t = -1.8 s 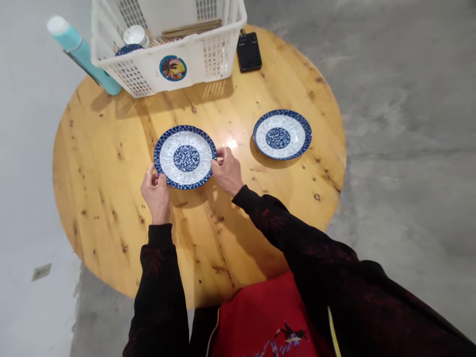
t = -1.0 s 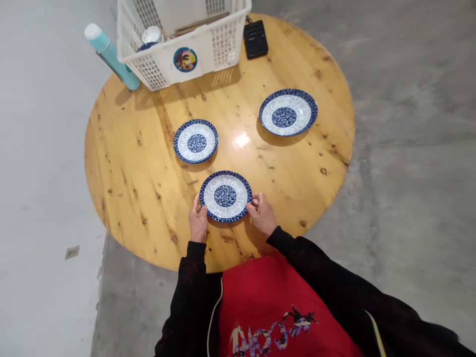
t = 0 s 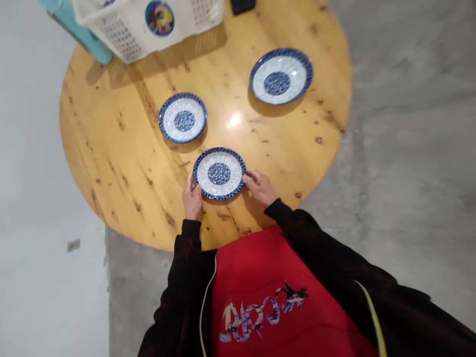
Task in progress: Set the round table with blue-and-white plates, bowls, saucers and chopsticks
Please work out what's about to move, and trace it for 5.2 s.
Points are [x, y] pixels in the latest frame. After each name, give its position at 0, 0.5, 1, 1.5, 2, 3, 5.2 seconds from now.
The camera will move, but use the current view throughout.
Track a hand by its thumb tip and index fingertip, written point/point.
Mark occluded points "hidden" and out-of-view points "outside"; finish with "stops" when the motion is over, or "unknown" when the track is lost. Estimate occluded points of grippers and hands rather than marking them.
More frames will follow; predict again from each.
left hand: [202, 183]/[194, 172] [207, 185]/[198, 175] [209, 187]/[200, 176] [185, 214]/[184, 209] [229, 249]/[226, 239] [201, 289]/[199, 273] unknown
right hand: [242, 177]/[241, 177] [246, 180]/[243, 180] [248, 181]/[247, 179] [275, 217]/[275, 216] [295, 245]/[289, 238] [250, 268]/[246, 262] [231, 196]/[232, 198]

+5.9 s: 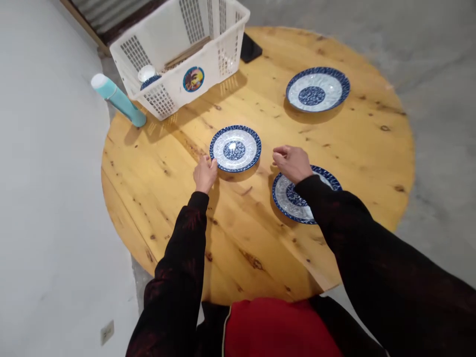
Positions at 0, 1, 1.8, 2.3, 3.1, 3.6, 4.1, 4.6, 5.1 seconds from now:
blue-and-white plate: [235, 149] [232, 157] [214, 227] [206, 224] [203, 220] stops
left hand: [215, 160]/[212, 159] [204, 175]/[196, 158] unknown

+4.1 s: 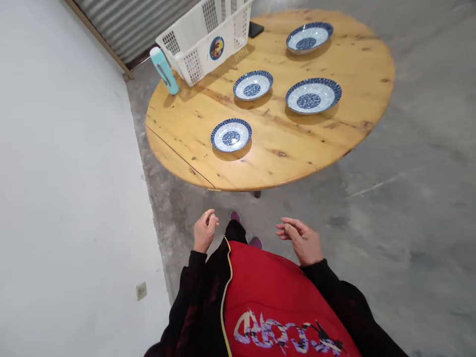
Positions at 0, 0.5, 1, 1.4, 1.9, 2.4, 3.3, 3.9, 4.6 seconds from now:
left hand: [215, 216]/[215, 211] [187, 210]/[190, 206] [180, 171]/[185, 170] [206, 141]/[208, 140] [213, 132]/[209, 138] [214, 135]/[212, 139] [214, 135]/[210, 140] [214, 133]/[212, 138] [200, 123]/[203, 127]
right hand: [283, 223]/[282, 221] [243, 216]/[243, 215] [223, 201]/[225, 201] [236, 160]/[240, 163] [236, 143]/[236, 149] [239, 146]/[237, 152] [237, 145]/[237, 153] [243, 143]/[243, 152] [270, 143]/[271, 149]

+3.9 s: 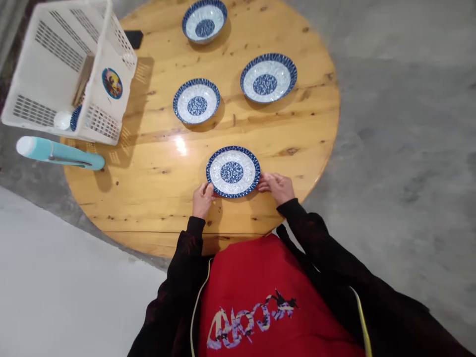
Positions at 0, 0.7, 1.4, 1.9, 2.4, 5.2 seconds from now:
blue-and-white plate: [233, 172] [235, 176] [231, 174] [230, 175] [230, 175] [224, 183]
blue-and-white plate: [196, 102] [196, 102] [196, 102] [196, 102] [196, 102] [159, 193]
left hand: [214, 183]/[214, 188] [186, 185]/[189, 184] [208, 181]/[207, 189] [207, 181]/[206, 189] [207, 181]/[207, 188] [156, 210]/[158, 213]
right hand: [263, 173]/[262, 178] [298, 156]/[295, 159] [253, 173]/[254, 176] [251, 173]/[252, 177] [250, 173]/[251, 177] [170, 198]/[176, 196]

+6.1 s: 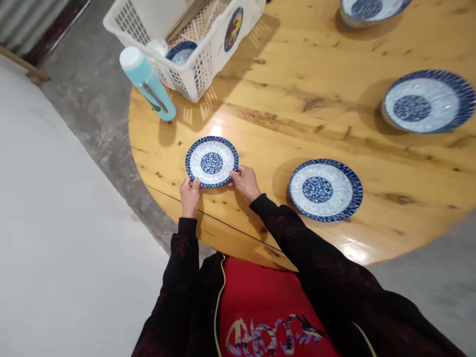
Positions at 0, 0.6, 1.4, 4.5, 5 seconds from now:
left hand: [199, 178]/[195, 187] [193, 176]/[191, 182] [185, 186]/[187, 184] outside outside
right hand: [228, 172]/[230, 175] [222, 171]/[224, 174] [256, 228]/[253, 226] outside unknown

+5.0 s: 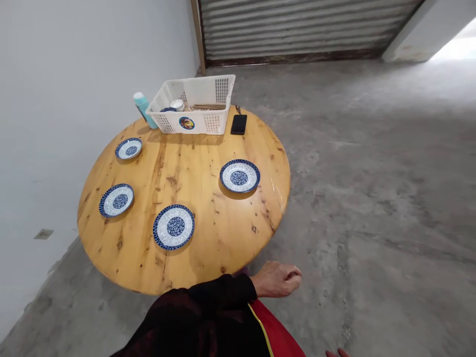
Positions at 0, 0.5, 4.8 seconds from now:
stack of blue-and-white saucers: [168, 110] [168, 110] [319, 142]
left hand: [296, 282]/[302, 284] [261, 214]/[263, 215] [342, 140]/[316, 156]

